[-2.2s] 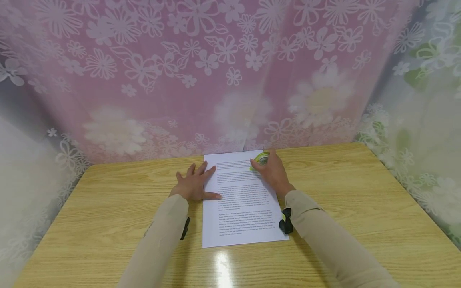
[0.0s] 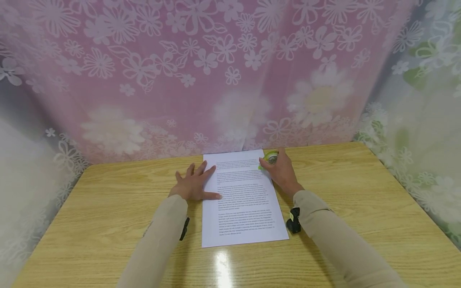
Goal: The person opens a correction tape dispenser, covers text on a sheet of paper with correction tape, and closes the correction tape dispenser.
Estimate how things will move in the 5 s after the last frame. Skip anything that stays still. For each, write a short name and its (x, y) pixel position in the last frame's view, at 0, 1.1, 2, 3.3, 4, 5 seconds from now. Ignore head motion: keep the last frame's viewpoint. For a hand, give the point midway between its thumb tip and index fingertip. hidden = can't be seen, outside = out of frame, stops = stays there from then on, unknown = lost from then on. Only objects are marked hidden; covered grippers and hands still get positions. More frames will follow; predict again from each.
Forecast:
green correction tape dispenser: (269, 158) (276, 158) (229, 163) stops
right hand: (271, 156) (279, 153) (232, 159) (232, 159) (229, 160) (228, 161)

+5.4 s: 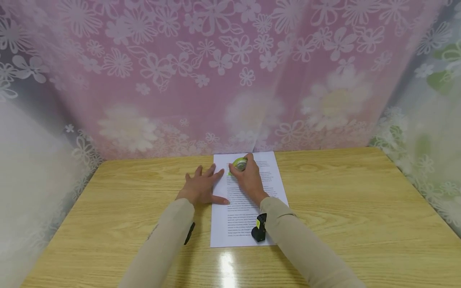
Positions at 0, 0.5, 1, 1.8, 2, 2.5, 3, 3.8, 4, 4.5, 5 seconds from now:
green correction tape dispenser: (239, 165) (240, 165) (242, 165) (247, 164) (248, 165) (252, 165) (255, 165) (260, 165) (261, 164) stops
right hand: (240, 162) (240, 163) (243, 163) (248, 163) (250, 163) (253, 164) (257, 163) (261, 163) (262, 163) (264, 163) (265, 163)

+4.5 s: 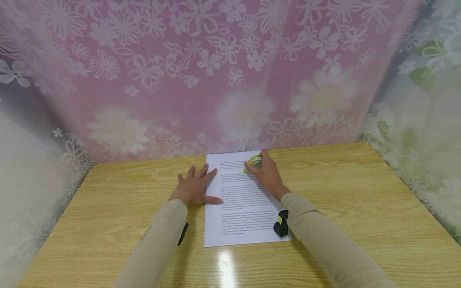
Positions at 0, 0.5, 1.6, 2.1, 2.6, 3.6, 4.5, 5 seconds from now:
green correction tape dispenser: (254, 162) (255, 162) (261, 162) (263, 162) (266, 162) (269, 160) (272, 160) (274, 160)
right hand: (255, 161) (257, 161) (261, 159) (263, 158) (266, 159) (269, 159) (272, 159) (274, 159)

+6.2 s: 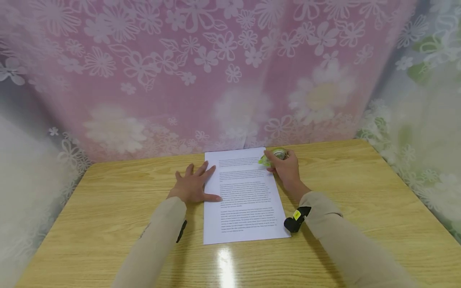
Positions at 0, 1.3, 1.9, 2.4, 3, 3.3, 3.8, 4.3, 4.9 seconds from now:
green correction tape dispenser: (275, 156) (231, 162) (229, 162) (228, 162) (229, 162) (231, 162) (232, 162) (233, 161) (237, 160)
right hand: (276, 151) (231, 160) (230, 160) (229, 160) (230, 160) (232, 160) (233, 160) (233, 160) (238, 157)

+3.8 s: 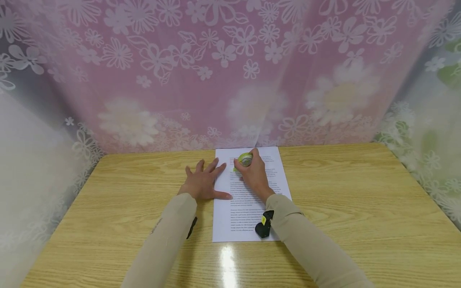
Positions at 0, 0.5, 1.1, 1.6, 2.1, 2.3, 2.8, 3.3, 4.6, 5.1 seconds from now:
green correction tape dispenser: (244, 161) (245, 160) (249, 159) (247, 158) (250, 153) (253, 154) (257, 155) (258, 157) (256, 163) (258, 163)
right hand: (245, 158) (245, 159) (250, 155) (254, 152) (258, 147) (260, 146) (267, 147) (269, 151) (267, 157) (262, 160)

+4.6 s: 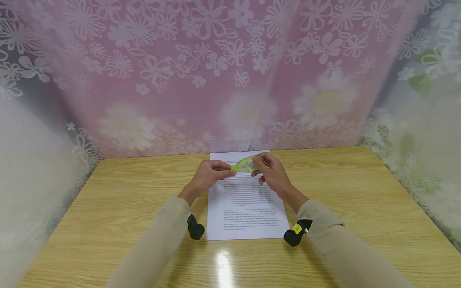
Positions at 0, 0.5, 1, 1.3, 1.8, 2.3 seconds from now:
green correction tape dispenser: (248, 165) (249, 165) (249, 168) (256, 162) (285, 156) (298, 169)
left hand: (239, 172) (239, 171) (237, 169) (237, 162) (223, 162) (217, 167)
right hand: (257, 158) (253, 161) (253, 168) (260, 162) (289, 158) (303, 172)

